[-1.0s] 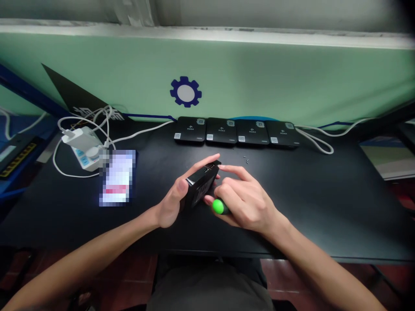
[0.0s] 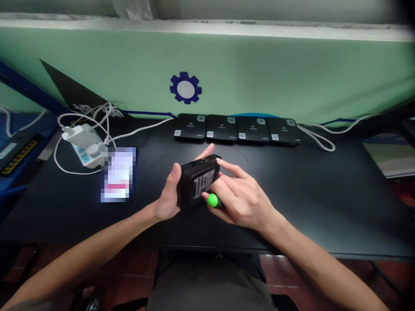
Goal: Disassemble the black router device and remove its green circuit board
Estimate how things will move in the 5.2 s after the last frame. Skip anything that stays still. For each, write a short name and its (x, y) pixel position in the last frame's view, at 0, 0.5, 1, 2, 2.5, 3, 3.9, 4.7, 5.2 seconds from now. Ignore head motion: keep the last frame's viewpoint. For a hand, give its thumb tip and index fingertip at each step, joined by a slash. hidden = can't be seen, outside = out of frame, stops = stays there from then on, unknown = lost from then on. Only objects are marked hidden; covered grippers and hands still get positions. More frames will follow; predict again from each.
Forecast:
black router with white barcode label: (198, 181) (200, 183) (200, 184) (192, 187) (193, 186) (195, 187) (199, 189) (206, 185) (209, 187)
lime green and black screwdriver: (216, 201) (217, 202) (218, 201) (240, 188) (235, 190) (244, 187) (265, 172) (258, 166) (255, 164)
left hand: (175, 158)/(210, 151) (178, 160)/(213, 152) (181, 158)/(214, 153) (160, 147)/(216, 147) (165, 147)/(217, 148) (174, 149)/(220, 152) (175, 148)/(219, 152) (208, 179)/(205, 173) (203, 170)/(209, 165)
right hand: (206, 198)/(213, 200) (206, 198)/(214, 203) (207, 198)/(215, 203) (223, 176)/(220, 164) (220, 181)/(219, 165) (228, 173)/(225, 168) (247, 163)/(254, 158) unknown

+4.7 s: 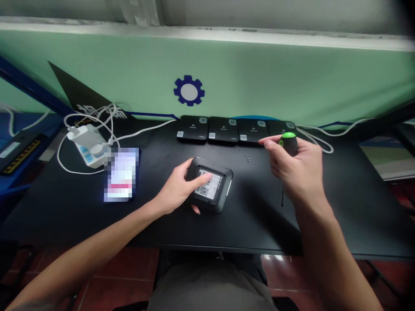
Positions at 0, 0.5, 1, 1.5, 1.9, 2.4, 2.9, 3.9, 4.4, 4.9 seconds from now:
black router with white barcode label: (209, 185) (212, 186) (213, 185) (203, 188) (199, 182) (208, 170) (223, 169) (204, 184) (200, 185) (200, 185)
lime green and black screwdriver: (261, 166) (258, 164) (253, 171) (245, 183) (246, 179) (242, 189) (263, 173) (224, 203) (239, 198) (248, 195)
left hand: (211, 178)/(208, 173) (207, 170)/(212, 165) (191, 154)/(216, 150) (187, 154)/(212, 147) (177, 151)/(207, 144) (184, 155)/(214, 166) (188, 152)/(220, 168) (196, 164)/(217, 154) (181, 161)/(217, 159) (169, 173)/(209, 175)

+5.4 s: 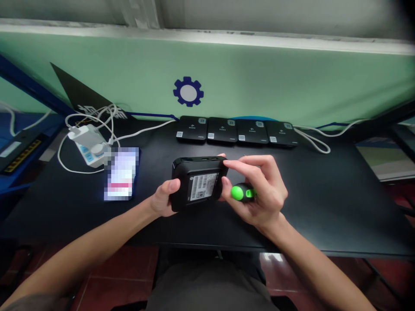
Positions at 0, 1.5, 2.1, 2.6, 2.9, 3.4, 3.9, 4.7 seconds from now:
black router with white barcode label: (198, 182) (206, 183) (207, 192) (205, 189) (201, 185) (204, 184) (206, 180) (208, 182)
lime green and black screwdriver: (244, 193) (249, 200) (252, 205) (263, 203) (281, 169) (259, 166) (252, 174) (259, 176)
left hand: (171, 176)/(211, 174) (203, 228)/(224, 158) (203, 239)/(225, 165) (207, 230)/(221, 156) (199, 181)/(214, 149) (195, 159)/(214, 147) (203, 167)/(212, 151) (211, 173)/(204, 167)
right hand: (227, 178)/(226, 165) (232, 180)/(228, 174) (231, 184)/(230, 182) (240, 179)/(237, 179) (244, 165)/(262, 148) (240, 172)/(248, 146) (235, 165)/(236, 157) (247, 143)/(230, 153)

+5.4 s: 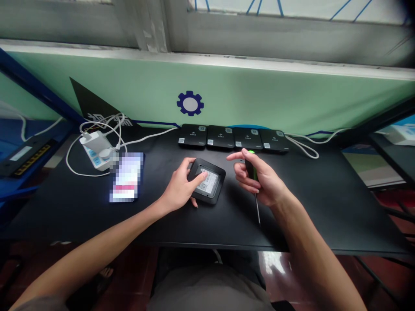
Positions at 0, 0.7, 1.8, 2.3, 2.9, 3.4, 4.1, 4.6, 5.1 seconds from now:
lime green and black screwdriver: (253, 177) (251, 178) (254, 176) (252, 176) (253, 179) (250, 157) (260, 160) stops
teal green and black screwdriver: hidden hidden hidden hidden (62, 211) (139, 186) (184, 166) (218, 178) (264, 148)
left hand: (209, 174)/(201, 164) (204, 181)/(195, 164) unknown
right hand: (241, 149)/(228, 160) (238, 153)/(227, 163) (241, 155)/(232, 162) (239, 156)/(231, 162) (236, 160)/(227, 165) (248, 161)/(244, 160) (251, 160)/(247, 152) (252, 167)/(248, 152) (284, 122)/(265, 143)

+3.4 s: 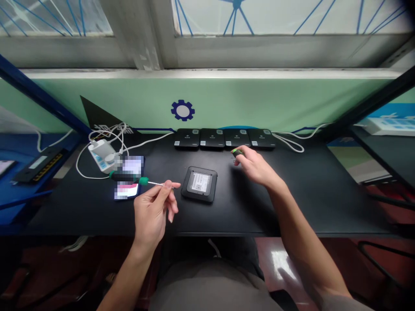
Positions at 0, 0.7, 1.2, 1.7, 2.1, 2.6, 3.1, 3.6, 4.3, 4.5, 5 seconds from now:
black router with white barcode label: (199, 184) (199, 184) (199, 184) (200, 184) (203, 184) (210, 171) (208, 182) (201, 180) stops
lime green and black screwdriver: (238, 154) (249, 157) stops
teal green and black screwdriver: (139, 180) (177, 163) (208, 172) (244, 144) (241, 146) (230, 151) (227, 154) (247, 150) (239, 156) (243, 155) (239, 157)
left hand: (173, 182)/(178, 188) (193, 183)/(193, 197) (209, 197)/(211, 207) (208, 198)/(215, 159) (201, 200)/(212, 160) (210, 183)/(197, 148) (190, 157)/(209, 156) (186, 154)/(202, 151) (187, 156)/(201, 151) stops
right hand: (235, 157)/(232, 157) (241, 157)/(237, 150) (236, 161)/(232, 148) (256, 121)/(246, 139) (246, 132)/(241, 142) (242, 138)/(234, 147) (244, 142)/(233, 150) (260, 134)/(247, 145) (252, 142)/(241, 151) (255, 141)/(243, 151) (250, 144)/(241, 153)

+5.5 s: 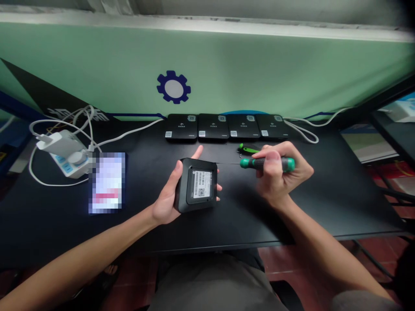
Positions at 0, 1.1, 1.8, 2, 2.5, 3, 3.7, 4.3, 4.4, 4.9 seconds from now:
black router with white barcode label: (197, 185) (196, 183) (199, 185) (199, 186) (200, 186) (199, 192) (210, 196) (206, 189) (206, 192) (205, 193)
teal green and black screwdriver: (254, 162) (248, 174) (252, 165) (252, 161) (256, 151) (257, 151) (257, 169) (248, 170) (243, 170) (233, 175)
left hand: (180, 158)/(201, 149) (178, 157)/(212, 161) (184, 160)/(214, 162) (184, 160)/(214, 164) (188, 158)/(219, 167) (192, 162)/(222, 172) (211, 177)/(213, 168) (219, 194)/(197, 165) (218, 195)/(197, 169) (217, 196)/(201, 173)
right hand: (269, 150)/(255, 158) (255, 167)/(248, 168) (263, 155)/(251, 164) (265, 147)/(252, 160) (265, 131)/(257, 150) (264, 127)/(257, 148) (255, 157)/(253, 170) (235, 159)/(248, 176) (230, 158)/(248, 176) (224, 163)/(238, 179)

